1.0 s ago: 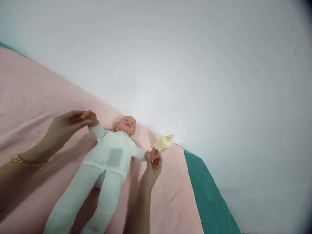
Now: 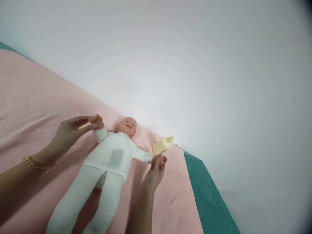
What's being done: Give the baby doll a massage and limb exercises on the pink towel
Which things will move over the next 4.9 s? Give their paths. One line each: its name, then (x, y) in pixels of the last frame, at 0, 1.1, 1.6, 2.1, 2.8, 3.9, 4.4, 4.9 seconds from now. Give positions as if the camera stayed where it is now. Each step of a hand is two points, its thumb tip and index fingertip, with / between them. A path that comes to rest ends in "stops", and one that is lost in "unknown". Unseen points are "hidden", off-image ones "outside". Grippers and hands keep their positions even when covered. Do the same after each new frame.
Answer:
left hand: (94, 123)/(96, 118) (109, 151)/(115, 149) unknown
right hand: (156, 154)/(159, 149) (125, 161)/(124, 151) (157, 157)/(157, 154) (159, 160)/(156, 160) (126, 160)/(130, 151) (154, 154)/(157, 149) unknown

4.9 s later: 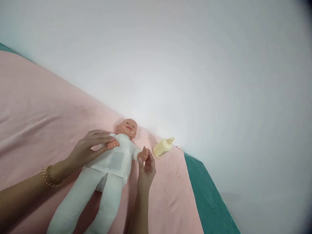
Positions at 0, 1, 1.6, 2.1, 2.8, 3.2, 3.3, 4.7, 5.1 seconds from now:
right hand: (140, 155)/(144, 147) (125, 163)/(126, 154) unknown

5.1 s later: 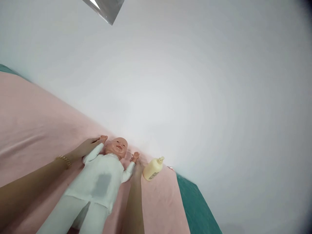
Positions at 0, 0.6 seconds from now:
left hand: (106, 139)/(105, 144) (102, 141)/(104, 133)

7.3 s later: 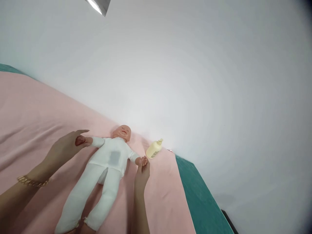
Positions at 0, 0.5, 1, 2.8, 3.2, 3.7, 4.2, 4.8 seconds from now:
right hand: (142, 160)/(144, 156) (142, 135)/(142, 135) (136, 136)/(136, 135) (153, 165)/(150, 165) (149, 166)/(149, 163) stops

